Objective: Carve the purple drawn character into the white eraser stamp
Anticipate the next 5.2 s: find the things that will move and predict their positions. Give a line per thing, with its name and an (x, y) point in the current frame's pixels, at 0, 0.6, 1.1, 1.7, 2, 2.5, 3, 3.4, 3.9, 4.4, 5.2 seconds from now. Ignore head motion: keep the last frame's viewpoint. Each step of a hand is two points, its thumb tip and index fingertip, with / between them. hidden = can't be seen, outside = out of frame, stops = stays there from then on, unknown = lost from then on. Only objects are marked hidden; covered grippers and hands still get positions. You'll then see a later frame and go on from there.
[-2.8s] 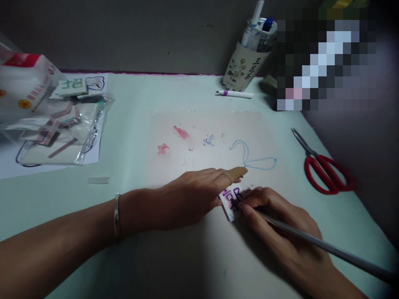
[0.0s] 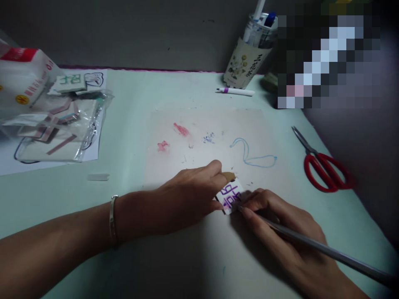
long gray metal carving knife: (318, 246) (313, 217) (306, 208) (308, 204) (316, 217) (298, 201) (296, 198) (300, 193) (302, 199) (302, 198) (306, 215)
left hand: (219, 206)/(233, 184) (224, 220)/(233, 184) (218, 209)/(237, 171) (217, 209)/(235, 167) (215, 209)/(235, 167) (216, 211)/(233, 168) (217, 210)/(237, 172) stops
right hand: (244, 211)/(249, 223) (243, 203)/(244, 211) (246, 203)/(243, 208) (249, 201)/(248, 205) (248, 208)/(247, 214) (246, 203)/(245, 207) (247, 205)/(245, 207) (254, 200)/(251, 204) (249, 203)/(247, 207) (250, 202)/(248, 208) (247, 211)/(247, 218)

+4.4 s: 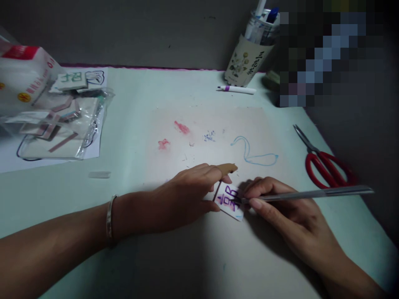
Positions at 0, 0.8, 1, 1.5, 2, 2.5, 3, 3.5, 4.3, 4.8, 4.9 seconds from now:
long gray metal carving knife: (303, 195) (307, 212) (309, 215) (310, 215) (311, 204) (314, 209) (315, 208) (320, 246) (305, 262) (278, 259) (272, 255)
right hand: (251, 199)/(248, 205) (248, 209)/(248, 215) (248, 210)/(248, 216) (249, 210)/(248, 218) (251, 205)/(248, 209) (248, 207)/(249, 214) (247, 205)/(249, 212) (242, 212)/(238, 220) (254, 224)/(256, 233) (247, 224)/(244, 230) (244, 225)/(241, 229)

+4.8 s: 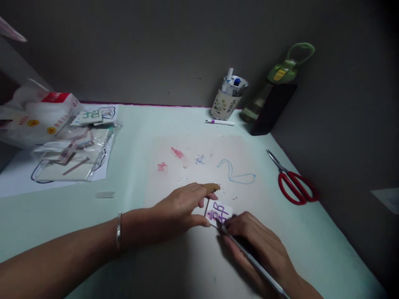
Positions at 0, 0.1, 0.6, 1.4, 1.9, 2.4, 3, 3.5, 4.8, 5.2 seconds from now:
long gray metal carving knife: (251, 259) (248, 257) (229, 241) (257, 256) (253, 253) (253, 255) (224, 240) (252, 256) (275, 223) (271, 240)
right hand: (229, 234)/(226, 238) (228, 234)/(224, 237) (234, 256)/(219, 246) (238, 236)/(232, 242) (234, 233)/(227, 238) (231, 233)/(225, 236) (234, 253)/(217, 253) (231, 234)/(227, 241) (243, 210)/(242, 208) (240, 226)/(235, 223)

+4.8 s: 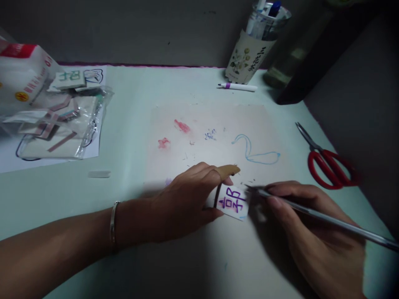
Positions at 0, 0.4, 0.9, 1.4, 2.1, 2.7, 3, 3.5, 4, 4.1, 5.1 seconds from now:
long gray metal carving knife: (323, 218) (318, 241) (317, 219) (318, 218) (323, 227) (322, 231) (321, 244) (320, 252) (288, 261) (288, 260) (320, 248)
right hand: (269, 196)/(267, 194) (265, 217)/(259, 214) (254, 204)/(254, 209) (253, 203)/(254, 208) (252, 206)/(254, 212) (252, 210)/(252, 214) (251, 217)/(251, 217) (250, 216)/(248, 219) (244, 217)/(241, 225) (245, 217)/(243, 226) (250, 214)/(251, 219)

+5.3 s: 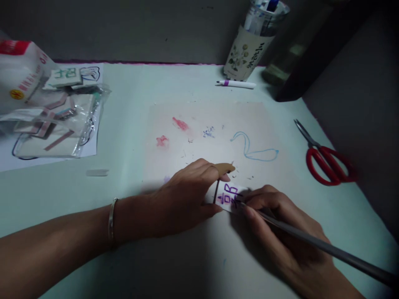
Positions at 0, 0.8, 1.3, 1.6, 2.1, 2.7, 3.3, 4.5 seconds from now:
long gray metal carving knife: (317, 243) (315, 213) (317, 236) (316, 214) (317, 225) (315, 236) (317, 230) (317, 243)
right hand: (249, 212)/(247, 215) (248, 202)/(249, 209) (245, 209)/(237, 211) (248, 203)/(252, 211) (247, 205)/(252, 215) (247, 211)/(249, 217) (252, 216)/(249, 214) (249, 214)/(245, 217)

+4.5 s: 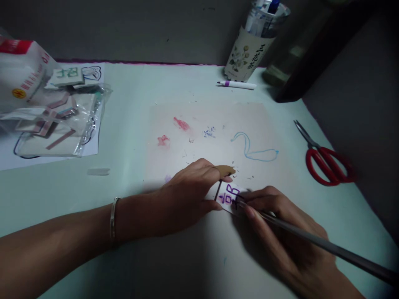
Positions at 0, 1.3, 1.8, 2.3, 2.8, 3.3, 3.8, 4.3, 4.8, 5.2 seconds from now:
long gray metal carving knife: (317, 241) (293, 254) (295, 255) (267, 256) (259, 264) (324, 245) (323, 247) (316, 252) (317, 255) (319, 255)
left hand: (222, 207)/(237, 173) (224, 210)/(234, 173) (224, 210)/(233, 172) (223, 212)/(231, 172) (223, 211)/(233, 174) (223, 216)/(244, 169) (224, 216)/(255, 171) (223, 217)/(249, 171) (224, 217)/(252, 175) (225, 218)/(249, 175)
right hand: (250, 213)/(245, 216) (255, 219)/(251, 229) (248, 218)/(250, 229) (244, 228)/(233, 234) (245, 241)/(233, 246) (265, 213)/(266, 213) (257, 220)/(257, 221) (252, 219)/(250, 222) (252, 220)/(250, 223) (252, 218)/(250, 225)

